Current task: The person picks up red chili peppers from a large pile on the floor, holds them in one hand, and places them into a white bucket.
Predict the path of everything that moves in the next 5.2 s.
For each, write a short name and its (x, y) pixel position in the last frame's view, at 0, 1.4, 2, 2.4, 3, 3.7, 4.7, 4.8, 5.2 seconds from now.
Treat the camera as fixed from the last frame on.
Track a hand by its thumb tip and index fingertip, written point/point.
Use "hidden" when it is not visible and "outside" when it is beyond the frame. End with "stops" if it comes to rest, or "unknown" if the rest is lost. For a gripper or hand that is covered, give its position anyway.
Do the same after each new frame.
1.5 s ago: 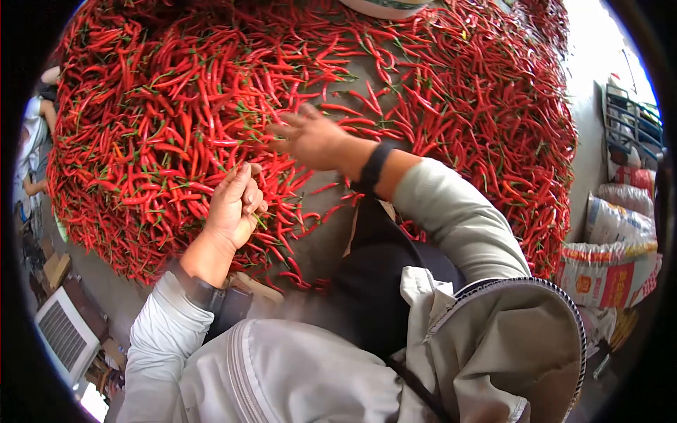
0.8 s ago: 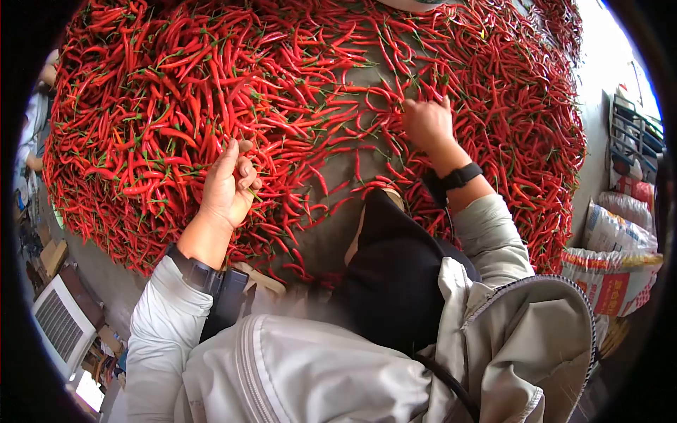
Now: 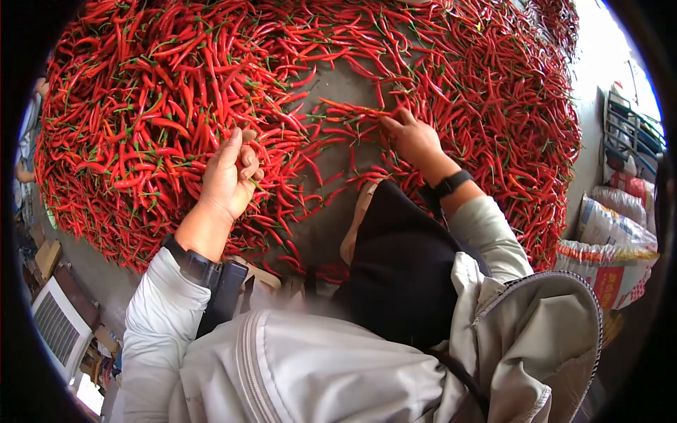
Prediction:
bunch of red chili peppers: (254, 182) (259, 181) (309, 173) (281, 179) (303, 182) (279, 188) (278, 206) (290, 206) (283, 209)
heap of red chili peppers: (497, 122) (497, 122) (497, 122) (497, 122) (497, 122) (499, 141) (503, 134) (508, 147) (515, 162)
left hand: (234, 131)/(252, 134) (251, 140)/(261, 140) (303, 146)/(308, 142) (264, 142)/(273, 154) (294, 146)/(299, 159) (278, 140)/(284, 147) (275, 161)/(284, 163) (287, 159)/(295, 162) (281, 162)/(290, 164)
right hand: (397, 142)/(386, 118) (331, 126)/(318, 112) (331, 194)/(306, 159) (378, 136)/(378, 131) (335, 173)/(329, 155) (507, 173)/(511, 160) (500, 109)/(514, 96) (501, 118)/(512, 102) (411, 187)/(412, 174)

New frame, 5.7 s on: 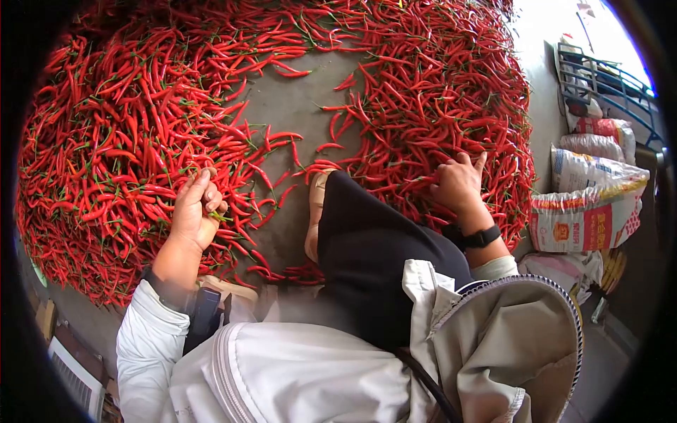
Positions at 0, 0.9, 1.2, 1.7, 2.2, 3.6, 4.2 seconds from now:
bunch of red chili peppers: (215, 213) (262, 200) (273, 197) (261, 206) (272, 199) (255, 181) (226, 179)
left hand: (205, 171)/(212, 171) (267, 158)/(270, 156) (279, 152)/(279, 153) (263, 156)/(269, 157) (278, 153)/(283, 149) (245, 137)/(246, 144) (216, 137)/(222, 136)
right hand: (434, 183)/(442, 173) (316, 160)/(306, 127) (296, 179)/(277, 139) (441, 114)/(443, 114) (309, 174)/(317, 165) (420, 144)/(414, 135) (389, 70)/(389, 53)

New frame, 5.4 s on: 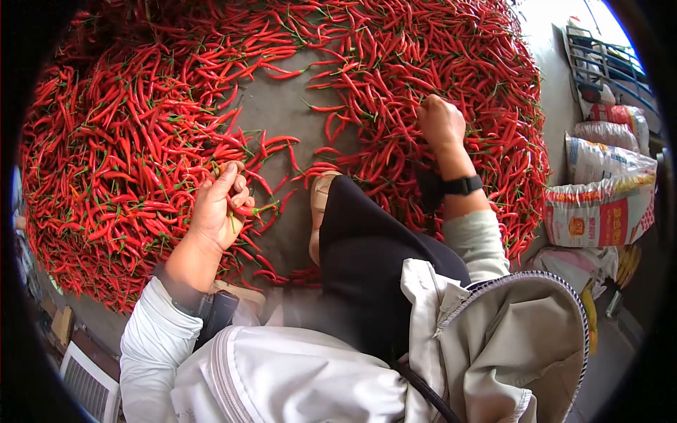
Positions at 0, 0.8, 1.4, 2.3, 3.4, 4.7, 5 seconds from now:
bunch of red chili peppers: (242, 209) (260, 191) (241, 190) (240, 194) (234, 199) (227, 202) (218, 201)
left hand: (229, 164)/(239, 165) (244, 158)/(254, 170) (230, 159)/(241, 169) (228, 162)/(239, 169) (224, 163)/(235, 171) (217, 166)/(227, 174) (206, 167)/(216, 175)
right hand: (418, 109)/(425, 110) (378, 132)/(374, 107) (402, 106)/(399, 101) (402, 129)/(400, 123) (402, 143)/(397, 142) (382, 81)/(391, 80) (342, 94)/(345, 94)

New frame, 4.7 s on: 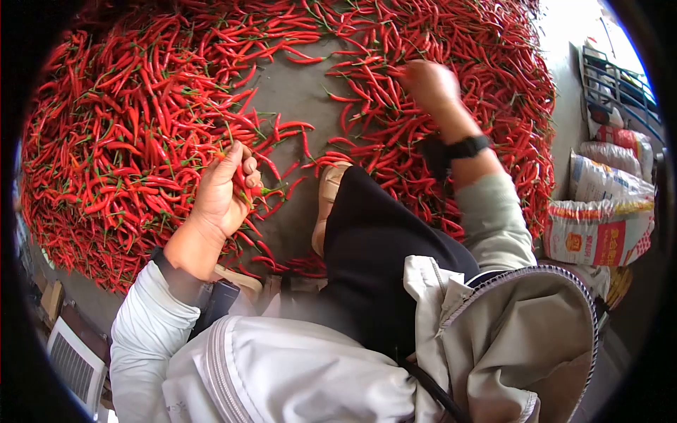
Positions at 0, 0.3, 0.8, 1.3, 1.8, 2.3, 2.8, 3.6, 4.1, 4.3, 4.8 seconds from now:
bunch of red chili peppers: (240, 182) (231, 180) (258, 155) (271, 117) outside hidden hidden hidden hidden hidden hidden
heap of red chili peppers: (455, 106) (455, 106) (455, 106) (455, 106) (455, 106) (455, 106) (465, 123) (479, 118) (494, 105) (490, 103) (490, 173)
left hand: (234, 143)/(244, 153) (221, 144)/(232, 152) (247, 123)/(256, 122) (286, 113)/(281, 96) (254, 147)/(242, 120) (253, 158)/(253, 140) (258, 149)/(260, 134) (253, 149)/(254, 134) (235, 142)/(236, 127) (233, 144)/(233, 129) (236, 155)/(238, 139)
right hand: (406, 77)/(415, 77) (362, 86)/(364, 86) (331, 84)/(326, 85) (270, 158)/(270, 141) unknown

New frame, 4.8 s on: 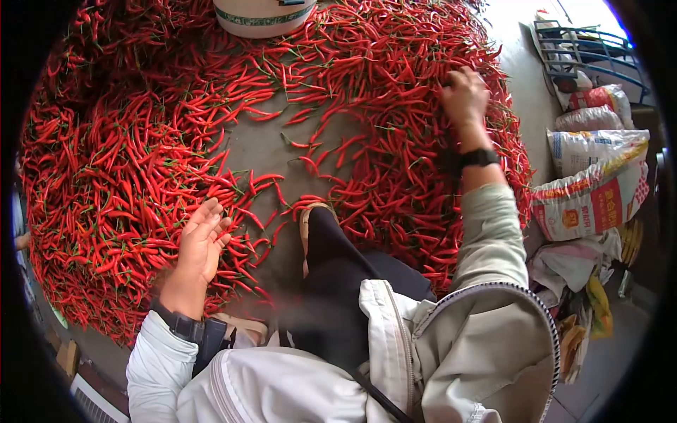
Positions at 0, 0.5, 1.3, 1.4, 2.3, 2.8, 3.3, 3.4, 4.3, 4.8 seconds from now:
small bunch of red chili peppers: hidden hidden hidden hidden hidden (283, 174) (188, 190) (188, 187) (217, 243) (222, 243)
left hand: (215, 214)/(215, 200) (219, 213)/(219, 197) (200, 231)/(201, 213) (195, 239)/(196, 221) (210, 251)/(209, 234) (232, 217)/(237, 202) (181, 178)/(191, 164) (195, 185)/(205, 172) (209, 223)/(221, 231) (229, 232)/(237, 235)
right hand: (446, 88)/(449, 72) (383, 196)/(381, 188) (342, 255)/(338, 246) (346, 274)/(342, 264) (333, 179)/(343, 175) (293, 182)/(287, 169) (219, 173)/(214, 161) (218, 175)/(211, 160) (330, 188)/(329, 180) (337, 185)/(341, 182)

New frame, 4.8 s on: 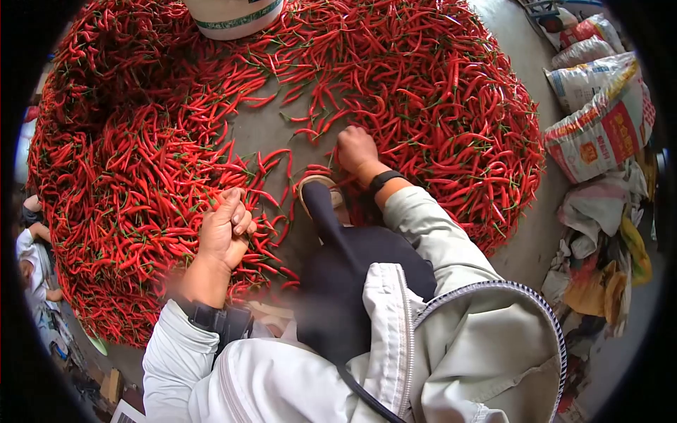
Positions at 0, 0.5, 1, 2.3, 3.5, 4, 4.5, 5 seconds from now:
small bunch of red chili peppers: (226, 201) (262, 168) (237, 181) (228, 209) (212, 228) (215, 234) (221, 230) (210, 234)
heap of red chili peppers: (444, 116) (444, 116) (444, 116) (444, 116) (457, 160) (463, 156) (460, 157) (461, 150)
left hand: (232, 189)/(240, 192) (270, 149)/(279, 152) (247, 168)/(253, 156) (215, 177)/(219, 198) (196, 198)/(200, 216) (198, 205)/(204, 223) (205, 201)/(210, 219) (196, 206)/(199, 224)
right hand: (340, 147)/(343, 144) (288, 176)/(284, 165) (378, 109)/(389, 105) (370, 186)/(367, 173) (531, 175)/(534, 163) (363, 229)/(360, 217) (412, 201)/(414, 191) (490, 165)/(489, 145)

